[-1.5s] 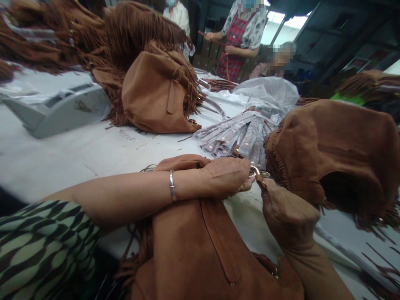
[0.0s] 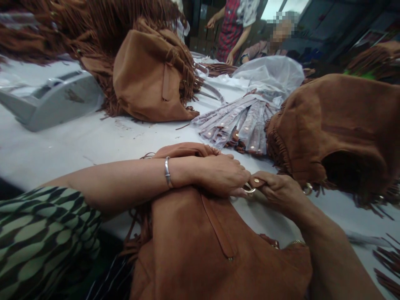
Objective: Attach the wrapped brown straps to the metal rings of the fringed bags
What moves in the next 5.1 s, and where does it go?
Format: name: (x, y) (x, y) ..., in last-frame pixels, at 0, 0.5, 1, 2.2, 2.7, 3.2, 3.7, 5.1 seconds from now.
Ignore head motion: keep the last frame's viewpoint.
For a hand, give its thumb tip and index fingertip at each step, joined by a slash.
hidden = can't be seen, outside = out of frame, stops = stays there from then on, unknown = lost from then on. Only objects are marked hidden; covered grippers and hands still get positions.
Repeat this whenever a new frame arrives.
brown fringed suede bag: (200, 233) (201, 235) (200, 231) (203, 236) (206, 250) (212, 253) (215, 252) (241, 272)
plastic-wrapped brown strap: (261, 183) (268, 182) (338, 223) (372, 245) (321, 165) (314, 182) (316, 180) (363, 238)
left hand: (247, 195)/(239, 184) (246, 185)/(241, 177) (256, 180)/(256, 174) (275, 168)/(272, 151) (310, 205)/(318, 236) (313, 220)/(313, 226) (304, 201)/(307, 207) (361, 241)/(342, 224)
right hand: (254, 181)/(253, 188) (265, 182)/(260, 181) (277, 179)/(271, 174) (336, 172)/(337, 179) (306, 148)/(310, 158) (336, 253)/(312, 242) (282, 235)/(279, 231) (376, 214)/(339, 216)

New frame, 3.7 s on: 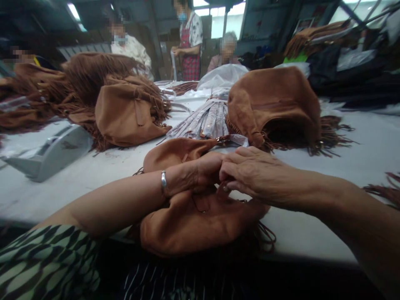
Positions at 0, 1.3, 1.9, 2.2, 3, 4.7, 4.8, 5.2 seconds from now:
brown fringed suede bag: (191, 212) (193, 205) (191, 198) (191, 204) (194, 206) (192, 209) stops
plastic-wrapped brown strap: (239, 142) (272, 166) (243, 149) (244, 151) (241, 153) (236, 154) (236, 154) (239, 152)
left hand: (242, 158)/(245, 162) (252, 163)/(252, 160) (239, 148)/(243, 160) (242, 147)/(254, 165) (248, 161)/(252, 166) (246, 160)/(252, 172) (247, 160)/(253, 174) (257, 177)/(246, 171)
right hand: (228, 183)/(228, 183) (269, 148)/(261, 159) (249, 156)/(250, 162) (251, 160)/(251, 166) (248, 168)/(247, 167) (250, 166)/(254, 169) (251, 166)/(254, 168) (252, 162)/(260, 166)

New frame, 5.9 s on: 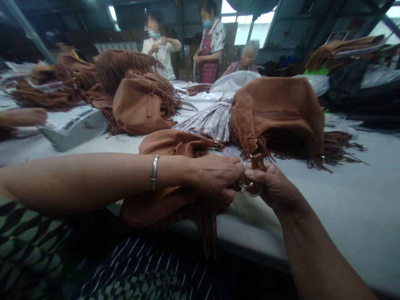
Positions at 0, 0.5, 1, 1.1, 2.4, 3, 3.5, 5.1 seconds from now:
brown fringed suede bag: (172, 196) (173, 163) (172, 162) (173, 162) (181, 177) (184, 175) (187, 178) hidden
plastic-wrapped brown strap: (236, 155) (230, 156) (228, 153) (228, 152) (230, 152) (238, 156) hidden (244, 159)
left hand: (235, 194)/(237, 179) (239, 178)/(225, 177) (238, 174)/(226, 177) (238, 176)/(227, 178) (240, 158)/(243, 177) (242, 157)/(239, 176) (243, 166)/(239, 184) unknown
right hand: (244, 172)/(250, 174) (250, 155)/(240, 165) (238, 167)/(242, 168) (237, 166)/(242, 166) (242, 163)/(243, 166) (242, 173)/(244, 183) unknown

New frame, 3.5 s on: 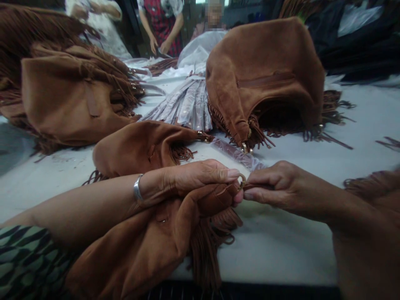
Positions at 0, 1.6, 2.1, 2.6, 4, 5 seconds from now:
brown fringed suede bag: (156, 217) hidden hidden (140, 207) (138, 206) (136, 206)
plastic-wrapped brown strap: hidden (239, 156) (234, 152) (227, 148) (227, 159) (220, 142)

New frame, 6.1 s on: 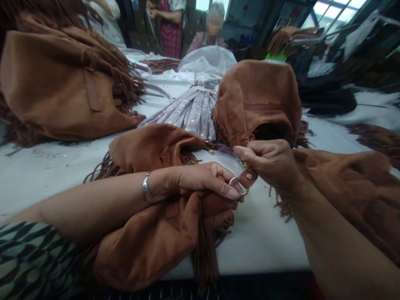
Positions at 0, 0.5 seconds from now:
brown fringed suede bag: (162, 217) (160, 238)
plastic-wrapped brown strap: (236, 153) (275, 168)
left hand: (244, 198)/(245, 195) (256, 242)/(239, 220)
right hand: (235, 149)/(257, 167) (292, 138)/(273, 150)

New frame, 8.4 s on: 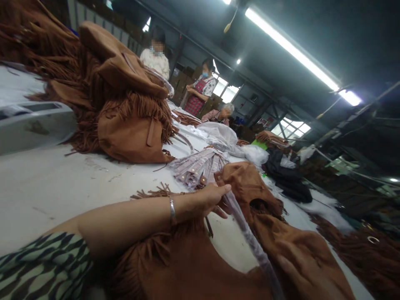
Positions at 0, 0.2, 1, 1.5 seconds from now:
plastic-wrapped brown strap: (251, 240) (256, 253) (238, 215) (227, 202)
left hand: (229, 187)/(233, 196) (233, 208)/(234, 218) (225, 187)/(224, 201) (215, 178)/(209, 182)
right hand: (273, 253)/(270, 247) (242, 208)/(243, 196) (233, 199)/(229, 209) (227, 200)/(222, 213)

